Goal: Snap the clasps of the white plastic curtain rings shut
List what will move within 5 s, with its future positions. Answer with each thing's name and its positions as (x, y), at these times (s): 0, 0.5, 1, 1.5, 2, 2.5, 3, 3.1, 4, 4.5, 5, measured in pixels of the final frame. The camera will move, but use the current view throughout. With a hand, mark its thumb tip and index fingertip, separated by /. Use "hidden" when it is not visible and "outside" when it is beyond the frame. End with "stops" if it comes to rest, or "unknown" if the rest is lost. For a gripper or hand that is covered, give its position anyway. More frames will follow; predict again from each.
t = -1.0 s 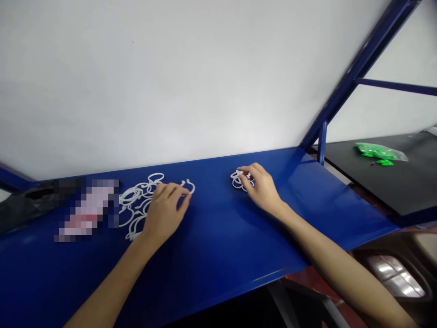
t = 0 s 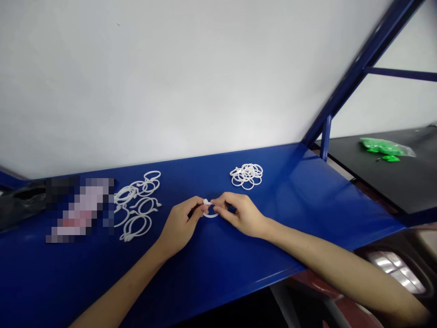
white plastic curtain ring: (210, 209) (212, 215) (213, 216) (211, 207) (249, 171) hidden hidden hidden hidden hidden hidden
white plastic curtain ring: (150, 205) (150, 205) (150, 205) (150, 205) (156, 203) (160, 201) (163, 200) (171, 199) (208, 212) (212, 205) (213, 201)
white plastic curtain ring: (142, 206) (142, 206) (142, 206) (142, 206) hidden hidden hidden (170, 202) (206, 217) (210, 215) (207, 226)
left hand: (207, 204)/(206, 213) (205, 209)/(204, 219) (205, 212)/(204, 223) (206, 204)/(204, 212) (164, 198)/(168, 185) (179, 201)/(188, 198) (165, 202)/(174, 196) (173, 200)/(182, 195) (207, 208)/(212, 208) (203, 210)/(213, 197) (207, 213)/(214, 196)
right hand: (216, 208)/(215, 209) (216, 215)/(211, 218) (218, 216)/(213, 220) (214, 208)/(209, 207) (247, 165)/(245, 163) (236, 177)/(232, 173) (221, 199)/(218, 198) (220, 202)/(217, 200) (218, 215)/(213, 217) (219, 197)/(215, 199) (218, 198)/(218, 199)

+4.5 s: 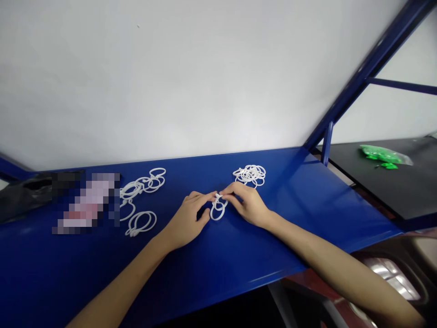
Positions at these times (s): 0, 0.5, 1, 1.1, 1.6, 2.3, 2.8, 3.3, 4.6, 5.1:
white plastic curtain ring: (220, 201) (221, 198) (257, 179) (257, 179) (257, 181) hidden hidden hidden hidden hidden
white plastic curtain ring: (217, 211) (214, 222) (205, 211) (205, 210) (206, 207) (217, 210) (255, 178) hidden hidden hidden
white plastic curtain ring: (158, 171) (158, 171) (158, 171) (158, 171) (158, 171) (158, 171) (158, 171) (169, 175) stops
left hand: (207, 207)/(217, 195) (211, 211)/(218, 195) (203, 203)/(204, 198) (202, 202)/(202, 202) (201, 200)/(201, 204) (211, 206)/(215, 214) (197, 192)/(198, 186) (170, 188)/(170, 183) (212, 200)/(218, 204) (213, 204)/(218, 206)
right hand: (224, 196)/(220, 197) (223, 197)/(223, 197) (260, 177)/(251, 182) (259, 178)/(253, 183) (255, 176)/(252, 178) (225, 210)/(222, 214) (251, 174)/(249, 176) (269, 175)/(269, 176) (220, 209)/(224, 215) (222, 206)/(220, 207)

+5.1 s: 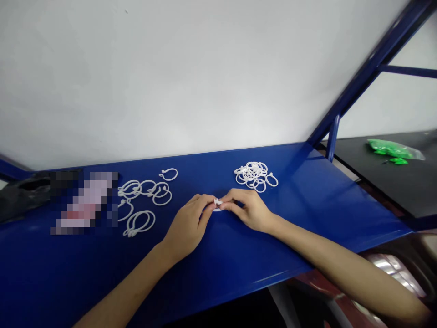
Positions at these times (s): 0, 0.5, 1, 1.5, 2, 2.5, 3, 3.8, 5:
white plastic curtain ring: (218, 205) (219, 207) (272, 178) (272, 179) (273, 180) (274, 180) (274, 180) hidden hidden
white plastic curtain ring: (160, 190) (160, 190) (168, 189) (176, 188) (182, 187) (213, 205) (217, 211) (275, 175) hidden
white plastic curtain ring: (169, 174) (169, 174) (169, 174) (169, 174) (169, 174) (169, 174) (169, 174) (170, 175) (218, 199)
left hand: (213, 204)/(218, 205) (216, 210)/(220, 210) (176, 191)/(174, 185) (176, 192)/(170, 189) (186, 189)/(186, 182) (213, 203)/(209, 200) (215, 205)/(215, 207) (179, 187)/(173, 170) (213, 211)/(216, 213)
right hand: (222, 205)/(220, 206) (224, 209)/(219, 209) (271, 169)/(273, 172) (269, 170)/(272, 173) (245, 176)/(244, 177) (219, 208)/(219, 203) (224, 208)/(221, 210) (276, 170)/(279, 172) (223, 198)/(224, 194)

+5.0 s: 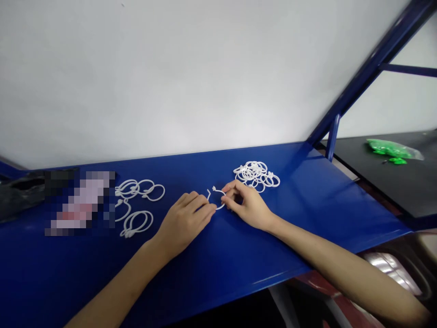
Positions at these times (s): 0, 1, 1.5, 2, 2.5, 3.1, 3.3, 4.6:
white plastic curtain ring: (216, 199) (218, 212) (239, 187) (246, 186) hidden hidden hidden hidden
white plastic curtain ring: (156, 192) (156, 192) (156, 192) (184, 195) (211, 198) (214, 203) (216, 208) (242, 180)
white plastic curtain ring: (145, 187) (145, 187) (145, 187) (145, 187) (145, 187) (145, 187) (145, 187) (170, 187)
left hand: (211, 210)/(215, 213) (210, 208)/(209, 215) (189, 189)/(190, 187) (166, 190)/(167, 188) (209, 205)/(210, 209) (209, 199)/(208, 208) (212, 203)/(210, 214) (176, 190)/(173, 193)
right hand: (222, 197)/(223, 193) (223, 211)/(214, 217) (239, 182)/(235, 182) (246, 175)/(241, 175) (218, 206)/(217, 200) (222, 206)/(217, 199) (221, 207)/(218, 210) (243, 176)/(239, 174)

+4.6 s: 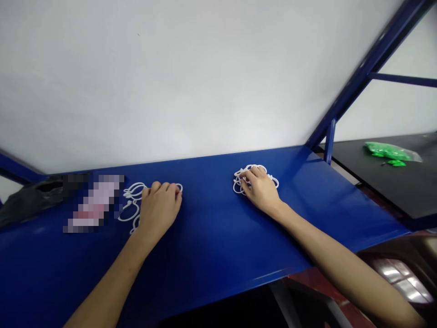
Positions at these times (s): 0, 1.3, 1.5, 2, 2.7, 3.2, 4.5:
white plastic curtain ring: (175, 189) (218, 208) (217, 210) (273, 172) (270, 172) hidden hidden
white plastic curtain ring: (139, 191) (139, 191) (139, 191) hidden hidden (211, 195) (221, 204)
left hand: (180, 192)/(177, 195) (212, 203)/(210, 213) (209, 206)/(210, 216) (167, 185)/(159, 182) (156, 187)/(147, 186) (207, 205)/(210, 205) (214, 205)/(214, 204)
right hand: (243, 179)/(240, 177) (222, 208)/(223, 212) (223, 212)/(218, 216) (273, 166)/(273, 167) (269, 165)/(269, 166) (220, 203)/(220, 199) (226, 202)/(221, 202)

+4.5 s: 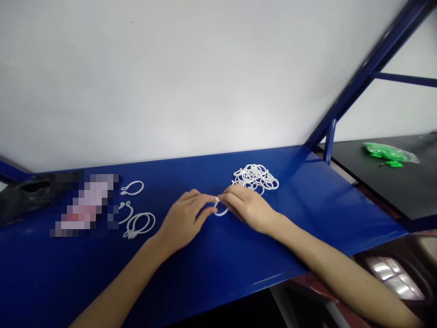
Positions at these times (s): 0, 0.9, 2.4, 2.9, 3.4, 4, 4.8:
white plastic curtain ring: (221, 206) (261, 179) hidden hidden hidden hidden hidden
white plastic curtain ring: (134, 188) (136, 187) (216, 210) (273, 175) (269, 180) hidden hidden
white plastic curtain ring: (143, 223) (143, 223) (143, 223) (143, 223) (143, 223) (155, 221) (190, 207)
white plastic curtain ring: (138, 224) (138, 224) (138, 224) (138, 224) (138, 224) (149, 224) (187, 214)
left hand: (212, 206)/(213, 205) (150, 186)/(144, 188) (212, 206)/(214, 211) (177, 184)/(176, 181) (155, 204)/(153, 196) (155, 210)/(165, 201) (188, 199)/(184, 204)
right hand: (226, 203)/(221, 203) (257, 177)/(252, 177) (223, 214)/(218, 217) (271, 169)/(272, 172) (266, 173)/(270, 177) (247, 178)/(247, 181) (217, 219)/(208, 205)

